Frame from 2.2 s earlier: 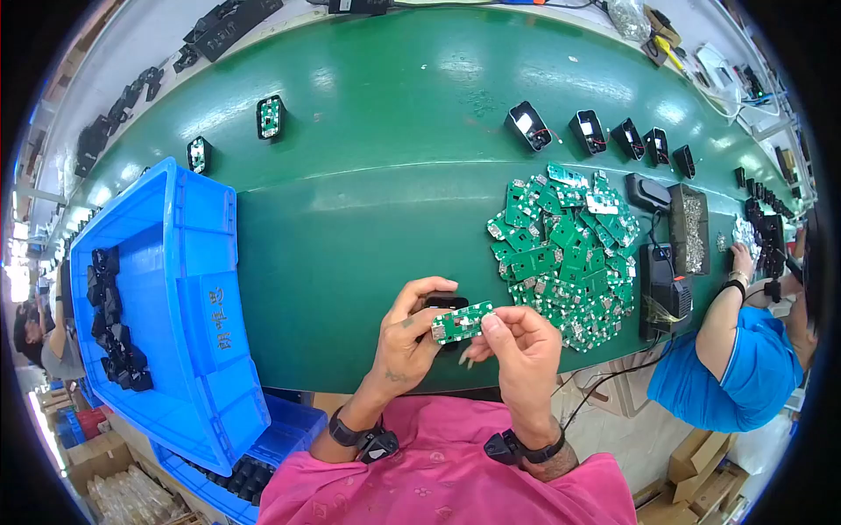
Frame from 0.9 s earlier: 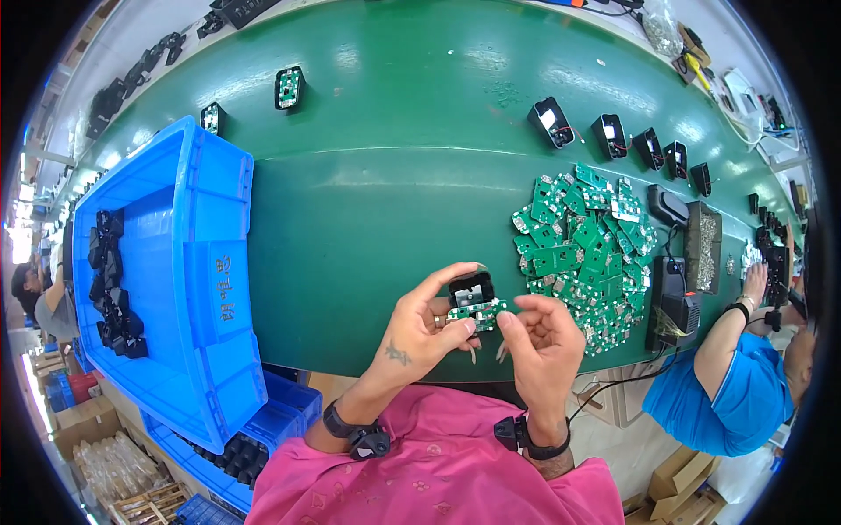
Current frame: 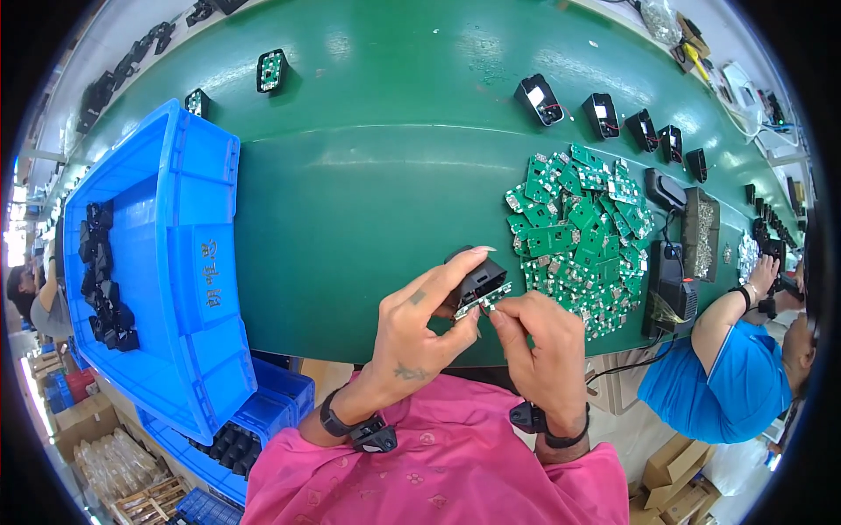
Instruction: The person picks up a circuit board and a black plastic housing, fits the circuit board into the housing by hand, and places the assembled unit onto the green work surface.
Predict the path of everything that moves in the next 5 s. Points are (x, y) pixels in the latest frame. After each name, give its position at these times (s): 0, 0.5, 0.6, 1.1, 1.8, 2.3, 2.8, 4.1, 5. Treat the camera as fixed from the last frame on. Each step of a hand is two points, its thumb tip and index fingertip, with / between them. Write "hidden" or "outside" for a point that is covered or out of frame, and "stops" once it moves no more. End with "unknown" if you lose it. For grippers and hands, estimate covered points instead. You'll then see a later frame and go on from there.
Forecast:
black plastic housing: (476, 277) (488, 292) (492, 293) (474, 279) (496, 299) (498, 296) (481, 284) (481, 290) (462, 280)
green circuit board: (484, 299) (483, 317) (485, 319) (479, 298) (510, 295) (501, 308) (484, 307) (481, 287) (463, 280)
left hand: (472, 310)/(479, 248) (472, 321)/(498, 265) (472, 323)/(504, 268) (474, 305)/(480, 244) (496, 318)/(515, 254) (483, 317)/(511, 257) (454, 303)/(440, 236) (472, 283)/(470, 256) (443, 261)/(446, 260)
right hand: (499, 316)/(503, 313) (505, 324)/(506, 320) (504, 327)/(507, 323) (490, 312)/(495, 310) (518, 298)/(515, 314) (507, 324)/(511, 328) (496, 314)/(504, 329) (493, 287)/(496, 265) (449, 324)/(484, 258)

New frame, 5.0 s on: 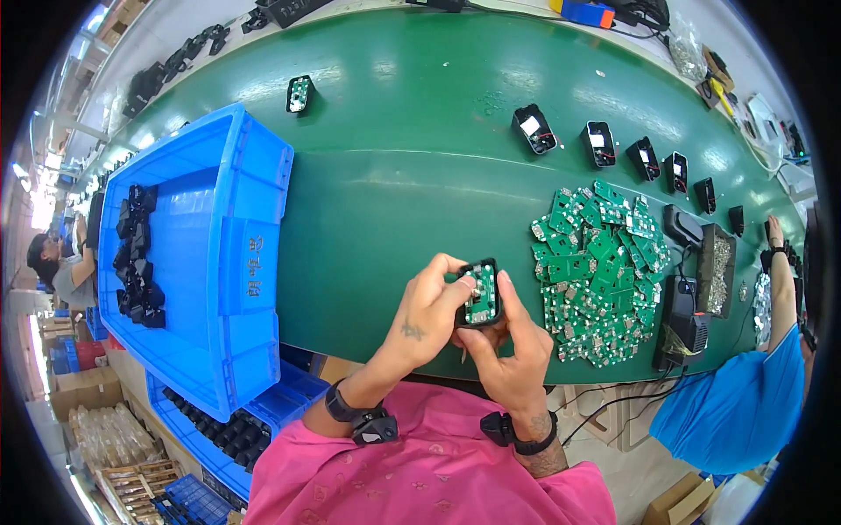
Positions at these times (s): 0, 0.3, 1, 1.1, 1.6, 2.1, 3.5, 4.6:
black plastic housing: (478, 293) (472, 287) (387, 105) (384, 102) (400, 89) stops
green circuit board: (480, 293) (471, 281) (389, 103) (386, 102) (400, 88) stops
black plastic housing: (534, 130) (534, 130) (534, 130) (534, 130) (510, 135) (509, 205) (475, 279) (471, 285)
left hand: (463, 274)/(465, 275) (478, 295)/(478, 254) (391, 123)/(391, 75) (390, 118)/(383, 73) (483, 173)/(474, 109) (484, 250)/(481, 192) (498, 301)/(489, 297) (476, 297)/(484, 279)
right hand: (463, 331)/(499, 273) (462, 315)/(495, 263) (439, 354)/(439, 334) (435, 357)/(438, 336) (444, 355)/(445, 337) (488, 328)/(509, 296) (642, 228)/(663, 216) (502, 285)/(507, 271)

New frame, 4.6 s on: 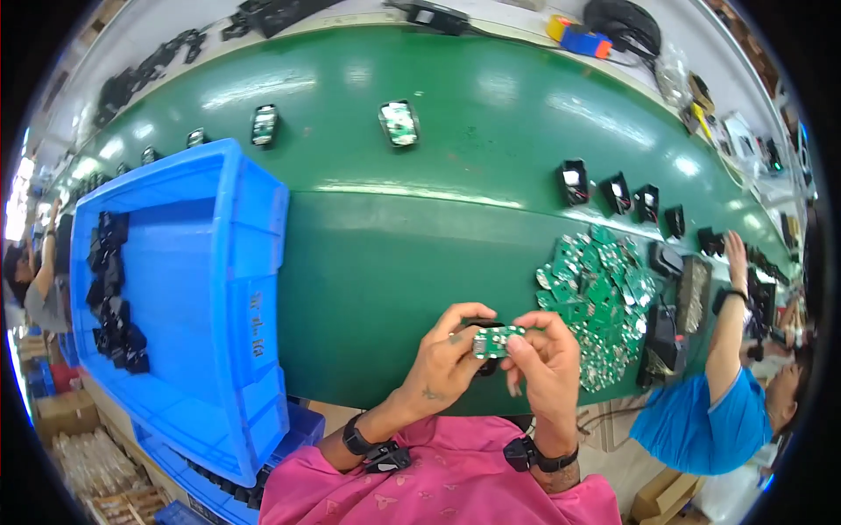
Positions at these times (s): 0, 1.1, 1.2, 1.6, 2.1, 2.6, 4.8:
black plastic housing: (485, 341) (495, 321) (495, 322) (498, 322) (497, 318) (493, 311) (487, 335)
green circuit board: (498, 341) (490, 338) (491, 339) (480, 336) (486, 329) (495, 323) (492, 357)
left hand: (488, 350)/(495, 333) (486, 347)/(494, 295) (487, 347)/(494, 295) (486, 349)/(497, 301) (488, 342)/(495, 297) (488, 339)/(489, 289) (489, 331)/(502, 288)
right hand: (513, 340)/(517, 325) (515, 343)/(526, 326) (516, 344)/(524, 326) (500, 343)/(492, 326) (511, 334)/(498, 324) (504, 343)/(499, 338) (521, 324)/(527, 343)

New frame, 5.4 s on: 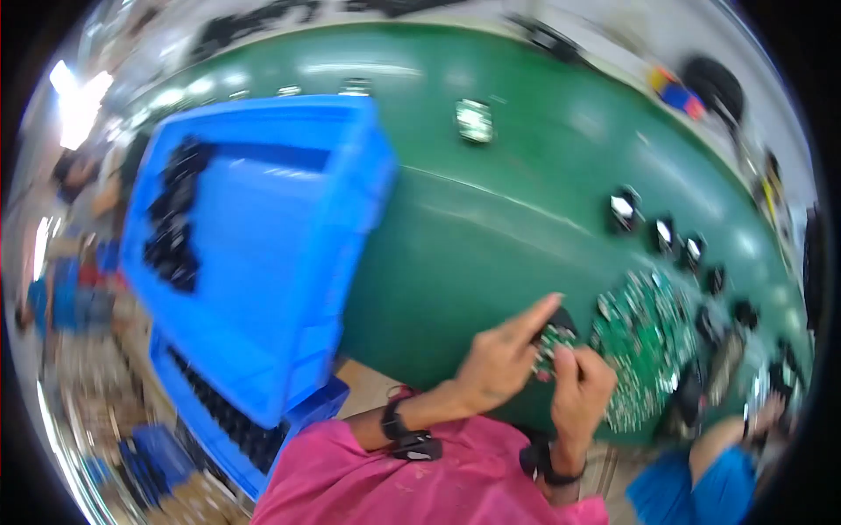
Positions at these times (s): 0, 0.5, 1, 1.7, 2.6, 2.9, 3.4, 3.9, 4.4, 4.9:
black plastic housing: (557, 333) (563, 334) (591, 330) (553, 205) (557, 156) (543, 140) stops
green circuit board: (553, 346) (565, 333) (563, 274) (555, 206) (546, 154) (543, 138) stops
black plastic housing: (624, 210) (624, 210) (624, 210) (624, 210) (624, 210) (625, 218) (609, 315) (619, 288) (619, 290) (618, 310)
left hand: (537, 344)/(555, 301) (546, 338)/(552, 311) (564, 336)/(574, 315) (541, 202)/(547, 193) (578, 182)/(557, 129) (615, 252)/(616, 195) (590, 339)/(599, 289) (604, 322)/(606, 317) (619, 298)/(612, 311) (628, 302)/(635, 309)
right hand: (561, 352)/(562, 367) (558, 342)/(563, 347) (579, 338)/(592, 312) (533, 361)/(544, 338) (520, 369)/(524, 350) (558, 372)/(561, 356) (600, 321)/(602, 324) (616, 302)/(618, 306) (685, 343)/(699, 332) (703, 339)/(706, 340)

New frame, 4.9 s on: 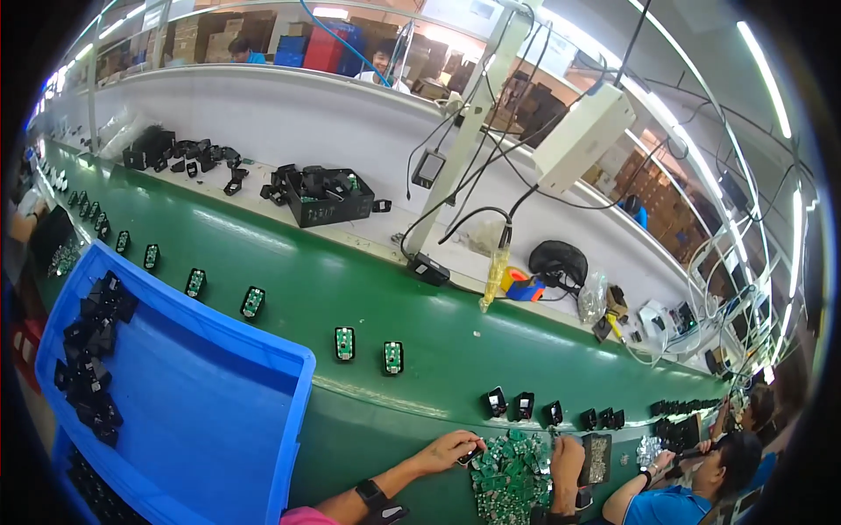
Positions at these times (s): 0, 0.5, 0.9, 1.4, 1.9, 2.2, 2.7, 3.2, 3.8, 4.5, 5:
black plastic housing: (468, 453) (480, 439) (474, 443) (479, 440) (479, 433) (470, 435) (482, 424) (491, 426) (493, 428) (490, 433) (488, 437)
green circuit board: (556, 440) (500, 441) (483, 445) (470, 443) (466, 438) (454, 441) (478, 439) (484, 446) (485, 448) (479, 446) (476, 443)
left hand: (476, 445)/(484, 447) (481, 438)/(486, 436) (481, 452)/(488, 432) (473, 461)/(476, 423) (467, 446)/(474, 423) (461, 448)/(466, 427) (475, 444)/(483, 421) (482, 449)/(495, 428) (483, 451)/(497, 430) (473, 452)/(486, 435) (476, 456)/(481, 423)
right hand: (554, 442)/(558, 442) (513, 433)/(506, 435) (497, 441)/(496, 441) (479, 443)/(488, 437) (467, 445)/(465, 442) (465, 442)/(460, 442) (488, 446)/(489, 446) (490, 454)/(491, 456) (491, 453)/(488, 460) (483, 452)/(482, 457) (489, 447)/(487, 453)

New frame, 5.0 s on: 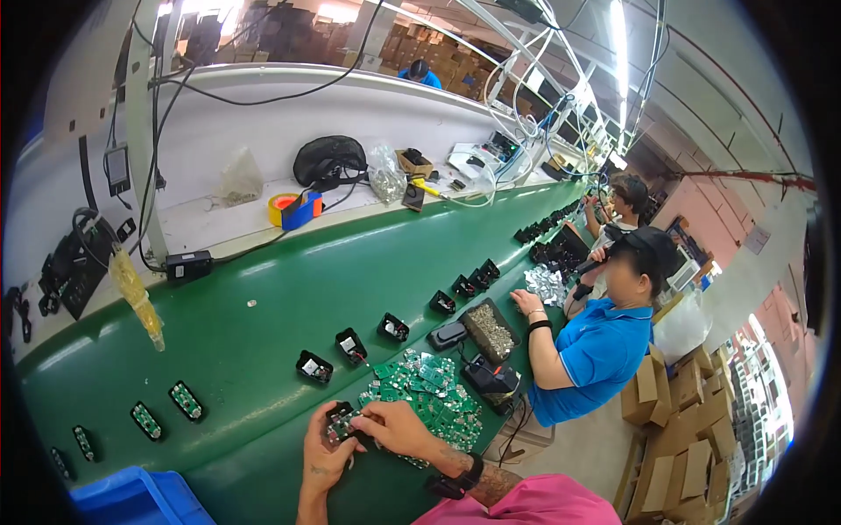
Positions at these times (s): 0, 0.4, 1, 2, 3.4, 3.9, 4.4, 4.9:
black plastic housing: (339, 424) (339, 423) (339, 420) (330, 413) (323, 413) (239, 386) (236, 379) (236, 379)
green circuit board: (342, 425) (342, 424) (348, 427) (329, 414) (318, 412) (238, 386) (236, 378) (236, 378)
black plastic housing: (314, 367) (314, 367) (314, 367) (314, 367) (314, 367) (314, 367) (325, 414) (344, 419)
left hand: (354, 438)/(329, 401) (360, 438)/(337, 406) (347, 419)/(333, 393) (327, 415)/(320, 397) (306, 410)/(317, 413) (261, 399)/(222, 370) (350, 430)/(313, 386) (365, 432)/(363, 419)
right hand: (357, 422)/(363, 425) (350, 424)/(349, 429) (354, 415)/(358, 414) (342, 409)/(355, 411) (330, 429)/(324, 394) (321, 402)/(323, 364) (330, 423)/(330, 399) (397, 377)/(404, 371)

